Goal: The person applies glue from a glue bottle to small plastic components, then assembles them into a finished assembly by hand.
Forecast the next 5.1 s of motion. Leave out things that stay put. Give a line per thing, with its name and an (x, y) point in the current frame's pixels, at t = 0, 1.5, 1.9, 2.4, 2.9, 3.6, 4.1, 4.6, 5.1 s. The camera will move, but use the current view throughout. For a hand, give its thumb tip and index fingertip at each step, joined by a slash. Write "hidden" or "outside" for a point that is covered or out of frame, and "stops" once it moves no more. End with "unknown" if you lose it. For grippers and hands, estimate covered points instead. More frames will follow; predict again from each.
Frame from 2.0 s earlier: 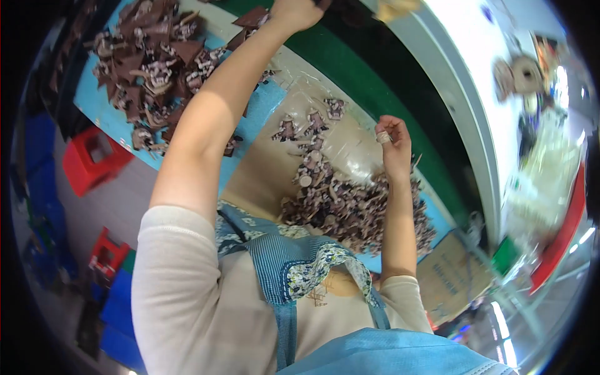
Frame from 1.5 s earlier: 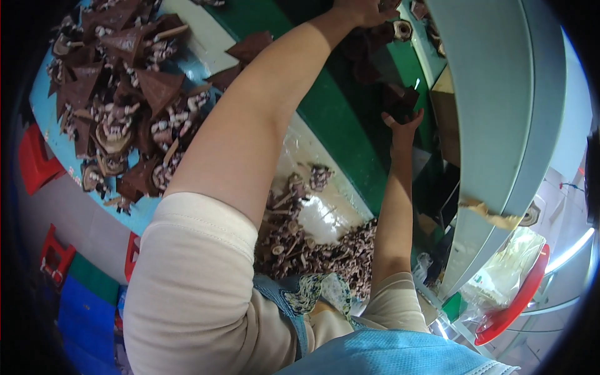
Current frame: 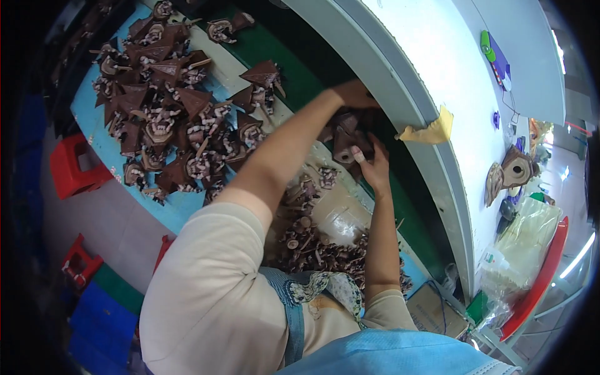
bunch of brown cone bases: (349, 136) (369, 160) (370, 176) stops
brown hexagonal cone base: hidden hidden hidden hidden hidden hidden (306, 140) (317, 140) (334, 313)
small glue bottle: hidden hidden hidden hidden hidden hidden hidden (446, 291) (372, 342)
left hand: (388, 105)/(385, 102) (246, 79)/(247, 61) (241, 122)/(255, 104) (337, 202)/(340, 174) (326, 196)/(326, 169) (342, 181)/(350, 163) (304, 142)/(292, 133) (319, 155)/(322, 125) (328, 334)/(351, 293)
right hand: (353, 151)/(368, 137) (339, 188)/(340, 176) (347, 225)/(352, 213) (319, 237)/(322, 221) (487, 241)/(505, 241) (492, 238)/(505, 239) (493, 240)/(505, 241) (439, 289)/(451, 281) (368, 347)/(382, 339)

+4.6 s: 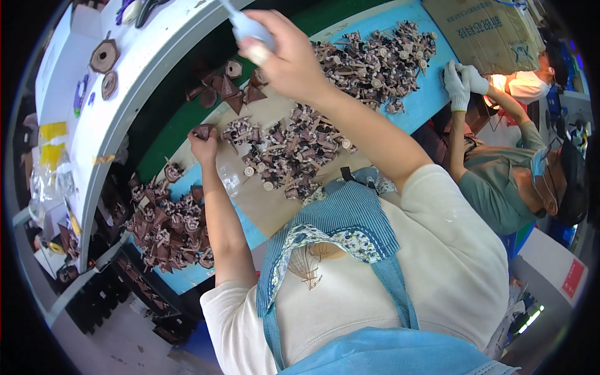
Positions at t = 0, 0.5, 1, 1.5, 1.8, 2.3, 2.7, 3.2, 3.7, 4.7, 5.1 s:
brown hexagonal cone base: (202, 132) (253, 182) (263, 216) (254, 202) (238, 191) (189, 180) (203, 158) (198, 182) (196, 227) (232, 193) (223, 203)
small glue bottle: (251, 30) (284, 176) (267, 255) (262, 196) (194, 95) hidden hidden hidden hidden hidden hidden
small plastic figurine: hidden hidden hidden hidden hidden hidden hidden (279, 93) (262, 132) (268, 166) (257, 174)
left hand: (213, 131)/(193, 128) (279, 197)/(244, 157) (298, 237)/(256, 185) (287, 220)/(249, 175) (267, 197)/(220, 172) (214, 178)/(170, 175) (226, 150)/(184, 157) (229, 157)/(177, 195) (233, 192)/(171, 243) (272, 185)/(232, 168) (255, 195)/(231, 180)
right hand: (244, 46)/(242, 23) (306, 161)/(294, 139) (307, 221)/(288, 213) (298, 173)/(293, 147) (228, 70)/(218, 43) (208, 34)/(206, 10) (305, 88)/(291, 85) (278, 104)/(274, 90) (267, 145)/(258, 122) (271, 178)/(265, 165) (259, 189)/(254, 170)

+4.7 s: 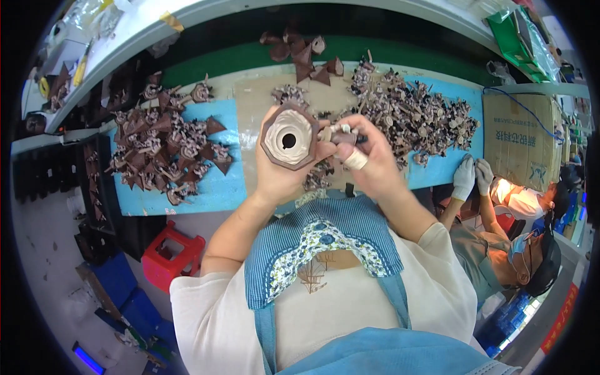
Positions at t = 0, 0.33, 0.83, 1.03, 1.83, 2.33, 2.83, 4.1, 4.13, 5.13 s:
brown hexagonal cone base: (290, 138) (271, 143) (284, 152) (290, 157) (241, 139) (266, 130) (283, 146) (311, 169) (312, 168) (295, 138)
small plastic figurine: (342, 136) (325, 137) (340, 137) (339, 143) (284, 130) (310, 125) (327, 143) (353, 156) (353, 156) (340, 128)
left hand: (333, 155)/(307, 117) (312, 154)/(295, 127) (333, 159)/(309, 134) (335, 162)/(310, 139) (274, 140)/(260, 128) (298, 137)/(281, 120) (319, 155)/(297, 131) (347, 174)/(328, 152) (347, 174)/(329, 152) (333, 144)/(313, 123)
right hand: (339, 147)/(337, 134) (319, 151)/(321, 132) (340, 152)/(335, 129) (337, 157)/(334, 134) (281, 137)/(279, 125) (307, 135)/(305, 119) (325, 150)/(320, 132) (354, 167)/(347, 144) (354, 167)/(347, 145) (348, 136)/(346, 111)

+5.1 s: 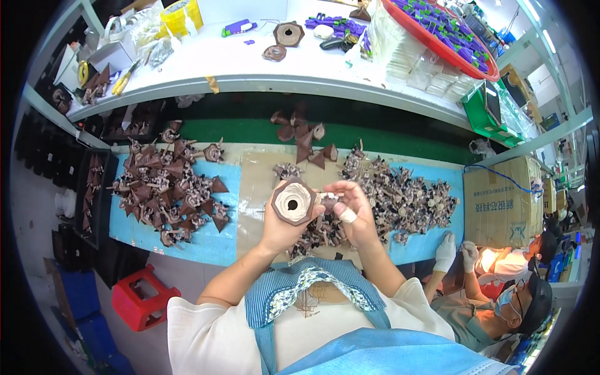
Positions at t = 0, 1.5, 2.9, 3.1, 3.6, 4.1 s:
brown hexagonal cone base: (292, 202) (268, 188) (266, 199) (266, 198) (291, 198) (315, 219)
small plastic figurine: (329, 200) (294, 174) (301, 186) (300, 185) (335, 195) (337, 217)
crumpled white cloth: hidden (332, 207) (330, 78) (330, 68) hidden hidden
left hand: (323, 211)/(308, 192) (295, 190)/(276, 170) (299, 197)/(284, 181) (299, 197)/(284, 180) (326, 216)/(308, 187) (331, 242)/(322, 198)
right hand: (335, 205)/(336, 186) (305, 199)/(300, 181) (324, 50)/(336, 31) (318, 61)/(329, 38) (330, 208)/(332, 180) (334, 230)/(333, 209)

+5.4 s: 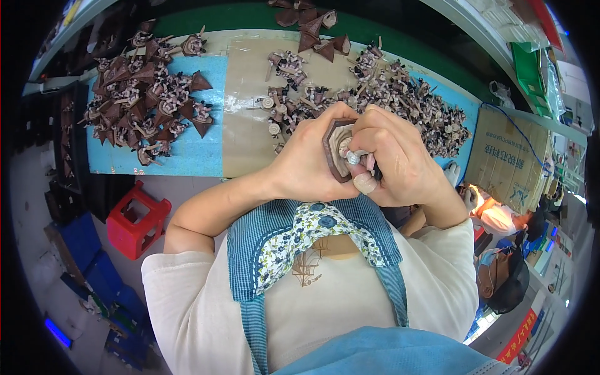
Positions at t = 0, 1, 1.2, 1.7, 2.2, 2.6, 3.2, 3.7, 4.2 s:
brown hexagonal cone base: (340, 150) (337, 138) (332, 143) (316, 144) (300, 129) hidden hidden hidden hidden
small glue bottle: hidden hidden hidden hidden hidden outside outside outside (418, 115)
small plastic figurine: (360, 159) (349, 140) (342, 137) (321, 139) (305, 125) hidden hidden hidden hidden
brown hexagonal cone base: hidden hidden hidden hidden hidden hidden hidden (289, 58) (332, 112)
left hand: (360, 177)/(358, 123) (349, 159)/(344, 114) (340, 168)/(345, 125) (321, 166)/(326, 138) (302, 149)/(298, 117) (158, 66)/(128, 47) outside (306, 80)/(292, 36) (352, 155)/(345, 86)
right hand: (357, 164)/(363, 151) (360, 127)/(347, 86) (350, 128)/(325, 91) (321, 131)/(298, 107) (301, 111)/(300, 92) (349, 62)/(349, 55) outside outside (397, 134)/(411, 105)

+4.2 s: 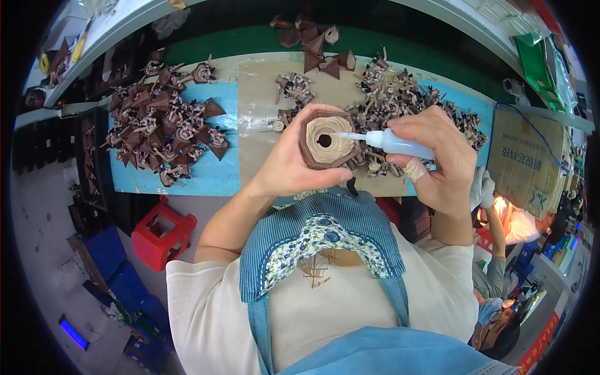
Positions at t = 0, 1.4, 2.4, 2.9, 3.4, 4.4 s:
small glue bottle: (398, 143) (401, 70) outside outside hidden hidden
brown hexagonal cone base: (328, 140) (302, 129) (246, 83) (245, 82) (263, 95) (322, 146)
small plastic figurine: hidden hidden hidden hidden (348, 103) (352, 145)
left hand: (348, 181)/(341, 112) (323, 159)/(301, 102) (280, 83)/(224, 80) (297, 76)/(211, 79) (290, 123)/(239, 75) (343, 187)/(335, 113)
right hand: (389, 159)/(399, 129) (402, 84)/(411, 57) (283, 90)/(290, 76) (287, 93)/(295, 83) (346, 110)/(344, 94) (347, 157)/(350, 133)

